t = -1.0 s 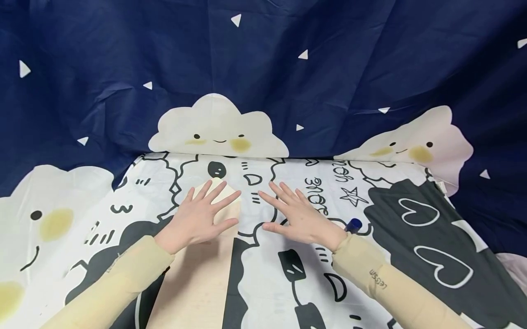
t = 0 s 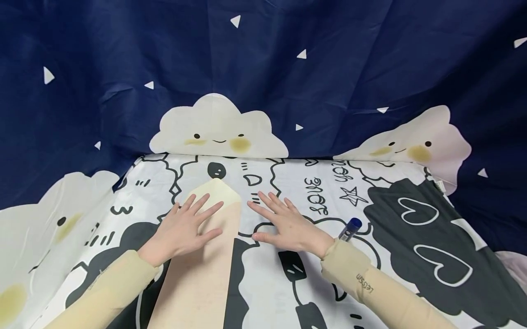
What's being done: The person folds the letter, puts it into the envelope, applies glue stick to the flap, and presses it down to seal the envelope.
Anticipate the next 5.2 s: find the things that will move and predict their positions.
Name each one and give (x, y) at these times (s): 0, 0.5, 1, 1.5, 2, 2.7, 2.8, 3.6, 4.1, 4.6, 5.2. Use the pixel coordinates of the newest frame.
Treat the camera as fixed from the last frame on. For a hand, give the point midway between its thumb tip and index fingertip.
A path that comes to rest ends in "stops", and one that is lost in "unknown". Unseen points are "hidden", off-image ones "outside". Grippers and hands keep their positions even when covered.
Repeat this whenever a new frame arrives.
left hand: (228, 216) (216, 226) (213, 237) (210, 244) unknown

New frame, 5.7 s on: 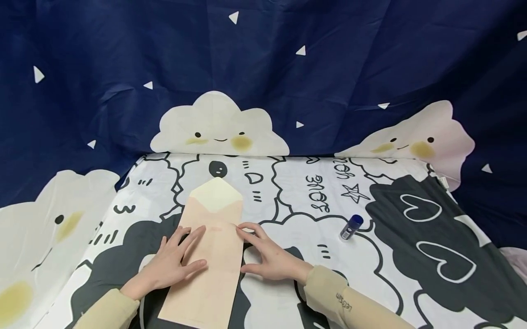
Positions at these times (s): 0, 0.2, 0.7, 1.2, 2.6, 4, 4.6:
peach and cream letter paper: (207, 271) (212, 270) (232, 257) (245, 250) (268, 228) (270, 215) (269, 210)
left hand: (212, 243) (216, 243) (225, 237) (236, 230) (256, 208) (258, 209) (256, 203)
right hand: (244, 248) (248, 245) (266, 233) (280, 226) (292, 216) (295, 204) (296, 205)

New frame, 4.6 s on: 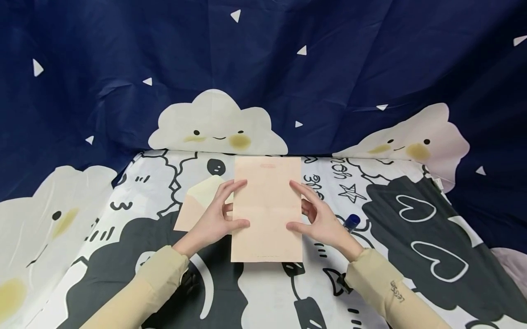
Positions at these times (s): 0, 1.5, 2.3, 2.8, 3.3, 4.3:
peach and cream letter paper: (268, 208) (267, 206) (266, 206) (267, 206) (266, 222) (266, 230)
left hand: (255, 202) (247, 196) (245, 196) (246, 202) (246, 208) (246, 214)
right hand: (294, 204) (304, 197) (303, 197) (301, 205) (300, 210) unknown

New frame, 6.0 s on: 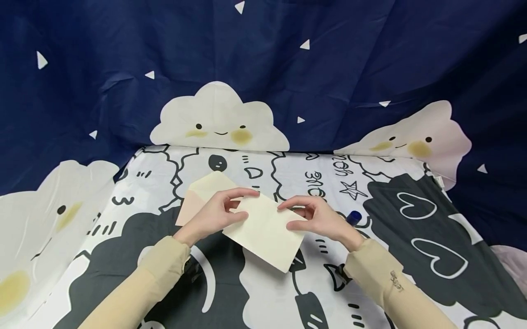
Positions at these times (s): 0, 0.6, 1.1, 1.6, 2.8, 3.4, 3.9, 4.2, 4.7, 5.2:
peach and cream letter paper: (265, 230) (269, 241) (273, 219) (273, 202) (268, 198) stops
left hand: (261, 204) (266, 210) (262, 203) (263, 197) (261, 189) (260, 189) (257, 189) (254, 185) (254, 186) (253, 191)
right hand: (288, 218) (280, 222) (289, 205) (292, 196) (292, 199) (293, 197) (294, 196) (297, 191) stops

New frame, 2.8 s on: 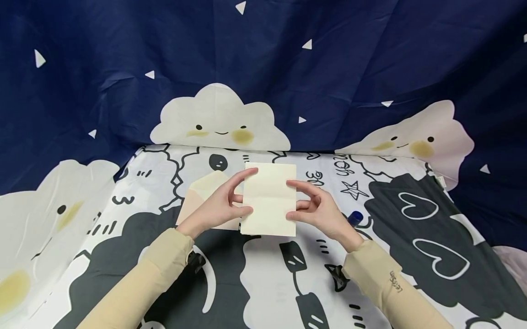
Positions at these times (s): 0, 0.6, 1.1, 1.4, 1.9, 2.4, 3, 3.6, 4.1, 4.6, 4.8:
peach and cream letter paper: (269, 198) (269, 197) (269, 196) (270, 197) (271, 197) (270, 196) (268, 209) (269, 208) stops
left hand: (262, 190) (261, 190) (257, 189) (254, 186) (255, 186) (254, 191) (257, 199) (257, 203) (259, 200) stops
right hand: (293, 199) (294, 198) (295, 196) (299, 192) (301, 190) (300, 191) (293, 200) (295, 202) unknown

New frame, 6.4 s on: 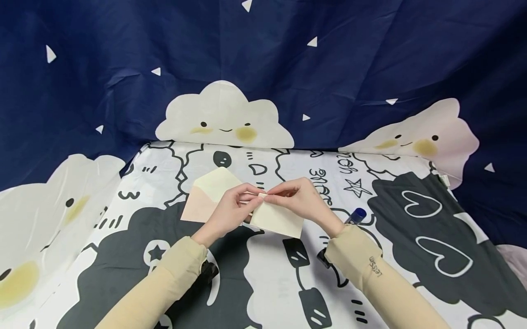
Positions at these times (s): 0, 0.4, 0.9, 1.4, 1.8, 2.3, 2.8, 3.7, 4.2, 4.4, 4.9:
peach and cream letter paper: (278, 215) (277, 214) (275, 212) (272, 210) (272, 212) (267, 205) (266, 205) (272, 216) (275, 211) (279, 205) (283, 196)
left hand: (271, 197) (270, 196) (268, 193) (264, 192) (262, 192) (257, 188) (256, 188) (277, 187) (282, 185) (282, 186) (281, 195)
right hand: (272, 197) (272, 197) (274, 196) (275, 195) (275, 196) (285, 195) (292, 196) (280, 213) (281, 208) (286, 202) (292, 196)

